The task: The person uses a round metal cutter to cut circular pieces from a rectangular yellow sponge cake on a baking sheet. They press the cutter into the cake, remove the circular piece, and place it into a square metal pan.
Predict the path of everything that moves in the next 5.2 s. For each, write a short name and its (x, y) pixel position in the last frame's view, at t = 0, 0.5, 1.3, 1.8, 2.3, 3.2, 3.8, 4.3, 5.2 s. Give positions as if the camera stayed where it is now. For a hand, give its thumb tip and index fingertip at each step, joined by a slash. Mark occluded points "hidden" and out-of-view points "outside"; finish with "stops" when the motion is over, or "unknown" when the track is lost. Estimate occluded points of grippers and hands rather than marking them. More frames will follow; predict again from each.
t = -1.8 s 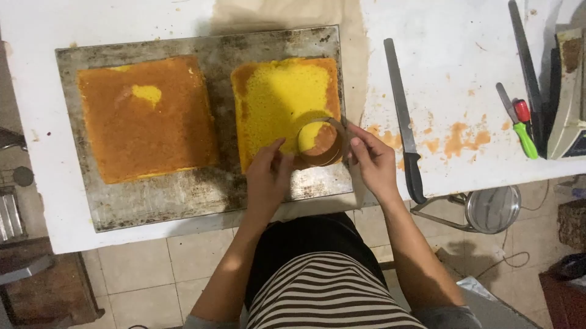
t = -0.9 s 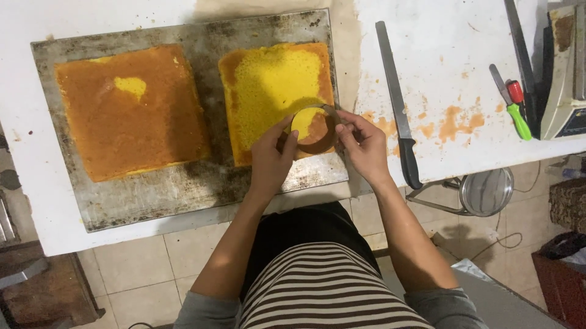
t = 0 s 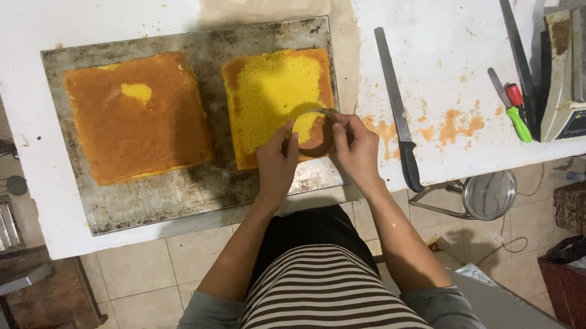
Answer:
round metal ring cutter: (314, 133) (314, 130) (313, 128) (313, 128) (314, 129) (315, 126) (317, 125) (317, 122) (311, 121)
left hand: (295, 135)/(292, 122) (293, 133)/(294, 132) (292, 132)/(296, 139) (293, 132)/(295, 139) (293, 127)/(292, 131) (297, 134)/(298, 147) (297, 135)/(299, 148) (296, 130)/(297, 143) (295, 132)/(294, 145)
right hand: (338, 126)/(333, 119) (340, 121)/(336, 118) (338, 117)/(335, 117) (339, 117)/(335, 117) (339, 123)/(338, 119) (341, 129)/(346, 141) (342, 126)/(347, 141) (337, 120)/(344, 137) (326, 107)/(340, 120)

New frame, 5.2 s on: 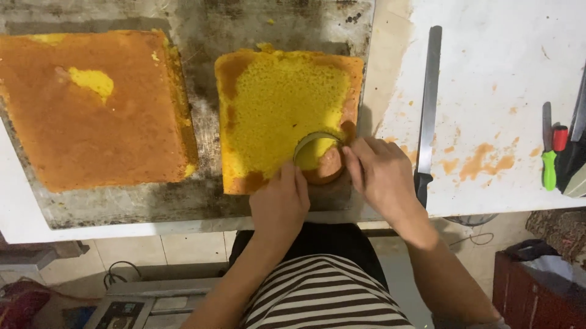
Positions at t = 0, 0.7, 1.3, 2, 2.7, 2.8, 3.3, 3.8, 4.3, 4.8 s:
left hand: (297, 169)/(294, 185) (299, 172)/(292, 183) (324, 188)/(302, 145) (295, 165)/(294, 175) (300, 163)/(289, 168) (301, 162)/(288, 167) (300, 163)/(291, 161) (302, 172)/(290, 179) (300, 168)/(293, 178) (297, 169)/(295, 179)
right hand: (342, 149)/(356, 164) (337, 145)/(353, 161) (347, 169)/(350, 145) (350, 150)/(350, 157) (339, 145)/(343, 141) (334, 140)/(340, 135) (400, 130)/(397, 137) (524, 152)/(541, 132) (349, 151)/(352, 157) (347, 152)/(347, 161)

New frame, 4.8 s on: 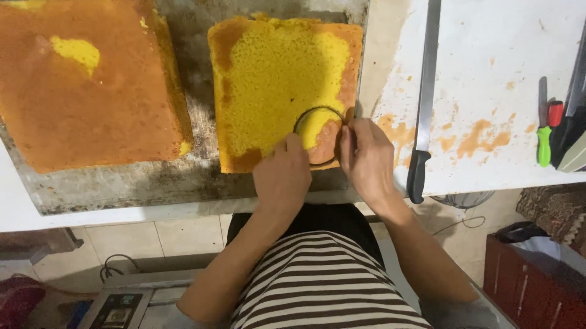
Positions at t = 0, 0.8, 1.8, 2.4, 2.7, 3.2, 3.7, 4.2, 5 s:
left hand: (295, 148)/(294, 158) (296, 143)/(292, 145) (307, 166)/(313, 113) (308, 129)/(308, 112) (307, 131)/(306, 113) (308, 164)/(309, 111) (287, 120)/(285, 121) (290, 119)/(287, 117) (291, 121)/(291, 128)
right hand: (347, 128)/(347, 138) (338, 134)/(345, 144) (329, 167)/(330, 116) (325, 165)/(327, 113) (323, 165)/(326, 114) (322, 167)/(330, 113) (340, 128)/(347, 127) (344, 130)/(348, 132) (346, 134)/(346, 136)

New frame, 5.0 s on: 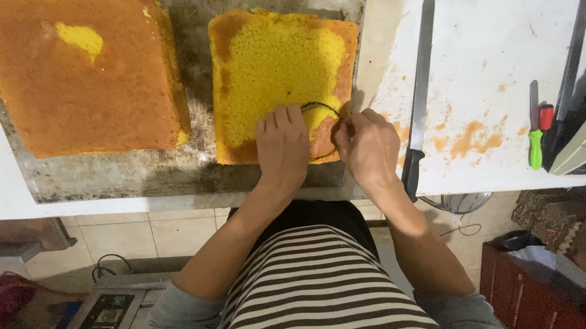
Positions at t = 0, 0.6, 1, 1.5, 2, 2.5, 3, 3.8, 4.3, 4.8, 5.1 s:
round metal ring cutter: (317, 131) (319, 131) (340, 131) (256, 145) (253, 140) (258, 136) (259, 137) (253, 143) (251, 139) (249, 142) (248, 144)
left hand: (291, 115)/(291, 121) (298, 116)/(295, 122) (316, 120)/(306, 113) (220, 146)/(223, 137) (220, 139)/(219, 127) (263, 162)/(243, 96) (266, 162)/(240, 100) (219, 130)/(216, 115) (226, 133)/(225, 121) (216, 125)/(217, 120) (236, 129)/(248, 98)
right hand: (345, 129)/(344, 131) (355, 134)/(356, 136) (385, 120)/(386, 125) (291, 143)/(283, 122) (285, 135)/(281, 116) (327, 171)/(328, 149) (353, 191)/(357, 174) (316, 154)/(313, 141) (284, 128)/(284, 120) (279, 132)/(285, 119) (280, 131)/(279, 116)

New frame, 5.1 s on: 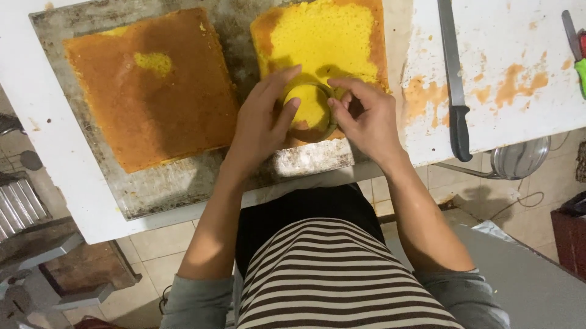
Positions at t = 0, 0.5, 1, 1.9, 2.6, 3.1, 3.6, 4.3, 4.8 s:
left hand: (297, 98)/(304, 67) (290, 87)/(306, 63) (292, 95)/(290, 69) (285, 106)/(287, 90) (280, 109)/(283, 107) (280, 107)/(283, 112) (284, 100)/(284, 102) (284, 110)/(283, 112) (301, 154)/(284, 77)
right hand: (330, 99)/(328, 84) (311, 140)/(344, 78) (317, 143)/(357, 73) (335, 99)/(331, 82) (331, 89)/(325, 84) (334, 92)/(326, 86) (339, 105)/(333, 97) (333, 94)/(327, 87) (330, 125)/(338, 89)

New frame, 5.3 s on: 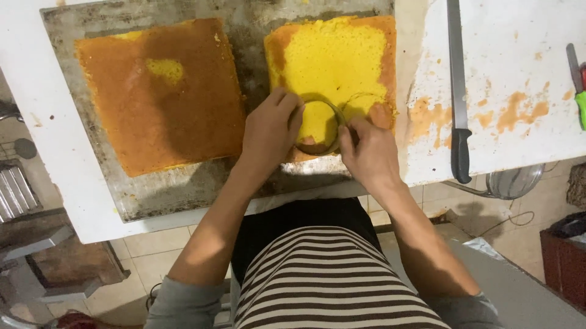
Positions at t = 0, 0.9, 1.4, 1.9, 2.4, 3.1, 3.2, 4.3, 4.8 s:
left hand: (304, 108)/(300, 111) (309, 102)/(304, 108) (295, 109)/(294, 114) (294, 118)/(294, 123) (295, 118)/(294, 122) (293, 134)/(289, 145) (291, 132)/(289, 141) (287, 137)/(279, 145) (289, 138)/(287, 142)
right hand: (343, 128)/(348, 138) (336, 143)/(334, 158) (338, 127)/(338, 138) (338, 119)/(341, 127) (338, 126)/(340, 132) (339, 119)/(343, 120) (340, 120)/(344, 122) (338, 118)/(345, 118) (340, 111)/(341, 114)

